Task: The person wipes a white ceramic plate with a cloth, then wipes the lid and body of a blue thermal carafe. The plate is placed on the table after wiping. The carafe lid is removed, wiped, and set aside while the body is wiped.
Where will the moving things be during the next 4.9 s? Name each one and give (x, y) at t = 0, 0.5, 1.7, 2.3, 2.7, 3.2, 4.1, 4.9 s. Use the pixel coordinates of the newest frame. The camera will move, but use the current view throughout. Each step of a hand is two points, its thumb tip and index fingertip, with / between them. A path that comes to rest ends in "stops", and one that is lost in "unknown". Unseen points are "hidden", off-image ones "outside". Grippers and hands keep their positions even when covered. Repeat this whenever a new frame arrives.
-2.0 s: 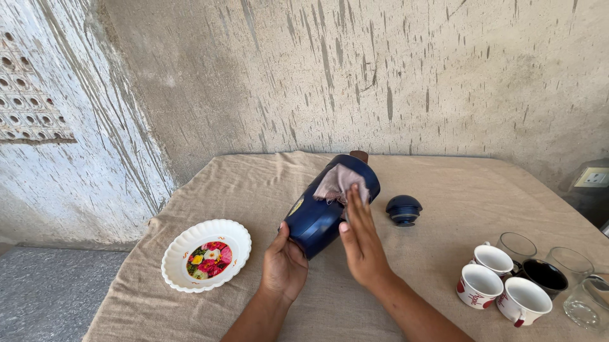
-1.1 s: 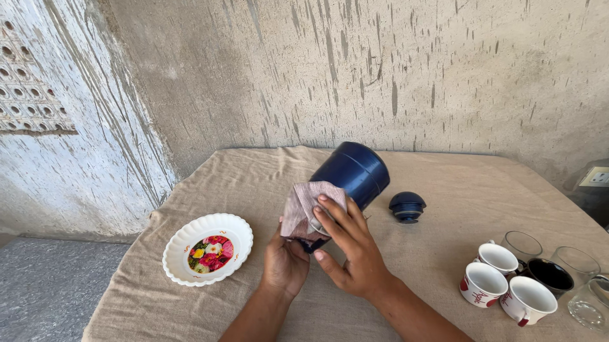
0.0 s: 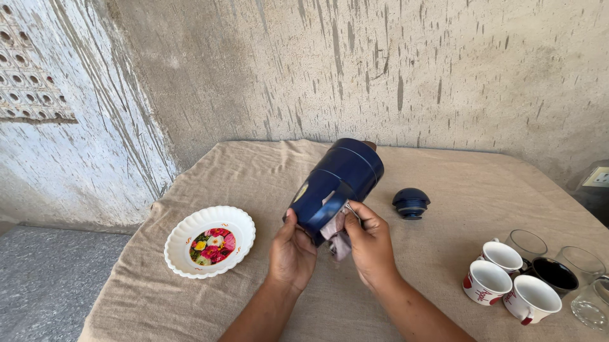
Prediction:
blue thermal carafe: (336, 188) (343, 190) (328, 198) (332, 199) (335, 198) (341, 200) (334, 200) (353, 215)
pinkish-grey cloth: (338, 231) (320, 221) (353, 219) (351, 211) (350, 209) (332, 220) (328, 213) (368, 180)
left hand: (288, 207)/(311, 199) (298, 209)/(322, 208) (297, 210)/(315, 211) (306, 212)/(321, 216) (308, 213)/(321, 217) (307, 213)/(321, 217) (303, 212)/(318, 216) (347, 234)/(335, 232)
right hand: (345, 212)/(336, 202) (327, 219)/(325, 216) (367, 204)/(360, 203) (355, 200)/(353, 202) (355, 203)/(353, 209) (334, 217)/(335, 223) (333, 228)/(322, 208) (375, 186)/(370, 174)

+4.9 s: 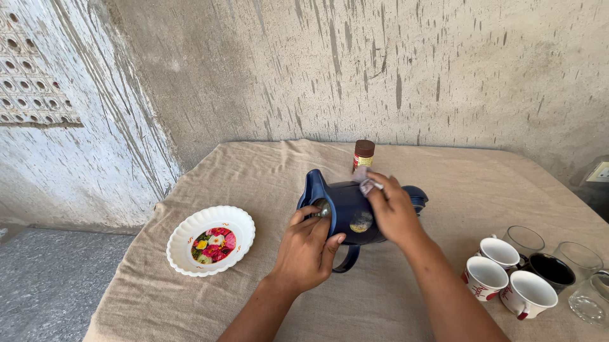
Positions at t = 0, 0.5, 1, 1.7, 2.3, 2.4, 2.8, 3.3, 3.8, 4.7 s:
blue thermal carafe: (350, 214) (346, 188) (364, 186) (368, 176) (364, 188) (362, 187) (361, 187) (380, 192) (377, 194) (367, 188)
pinkish-grey cloth: (365, 180) (383, 190) (391, 191) (401, 193) (405, 187) (405, 185) (358, 184) (362, 171) (377, 169) (361, 184)
left hand: (343, 233)/(331, 230) (343, 170)/(334, 186) (391, 180)/(365, 186) (369, 183)/(340, 147) (374, 212)/(329, 170) (373, 206)/(330, 173) (371, 209)/(329, 162) (370, 207)/(350, 164) (376, 237)/(350, 169) (365, 233)/(334, 173)
right hand: (372, 186)/(367, 174) (383, 199)/(390, 186) (393, 194)/(389, 188) (400, 190)/(393, 185) (401, 189)/(395, 181) (408, 186)/(404, 176) (353, 210)/(349, 184) (352, 197)/(356, 174) (371, 192)/(368, 171) (362, 210)/(352, 191)

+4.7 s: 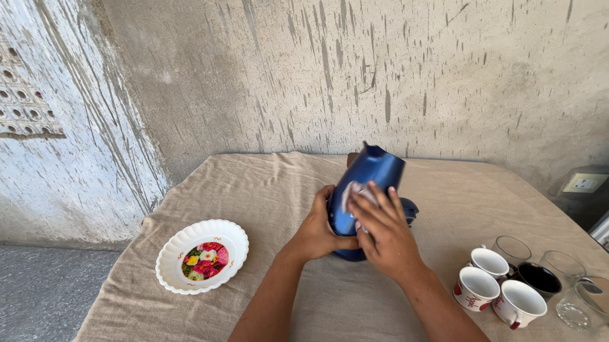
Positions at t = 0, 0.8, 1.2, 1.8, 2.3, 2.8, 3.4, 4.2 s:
blue thermal carafe: (364, 201) (344, 195) (336, 197) stops
pinkish-grey cloth: (358, 198) (385, 207) (370, 230) (373, 230) (372, 230) (373, 229) (372, 225) (365, 239)
left hand: (363, 246)/(330, 186) (349, 237)/(312, 185) (338, 242)/(308, 185) (354, 223)/(345, 216) (350, 268)/(356, 254) (350, 263)/(354, 249) (370, 232)/(358, 226) (353, 212)/(358, 212)
right hand: (359, 223)/(350, 204) (393, 210)/(387, 202) (372, 233)/(371, 225) (379, 231)/(377, 217) (379, 232)/(375, 219) (379, 231)/(375, 218) (380, 218)/(373, 214) (381, 218)/(373, 207)

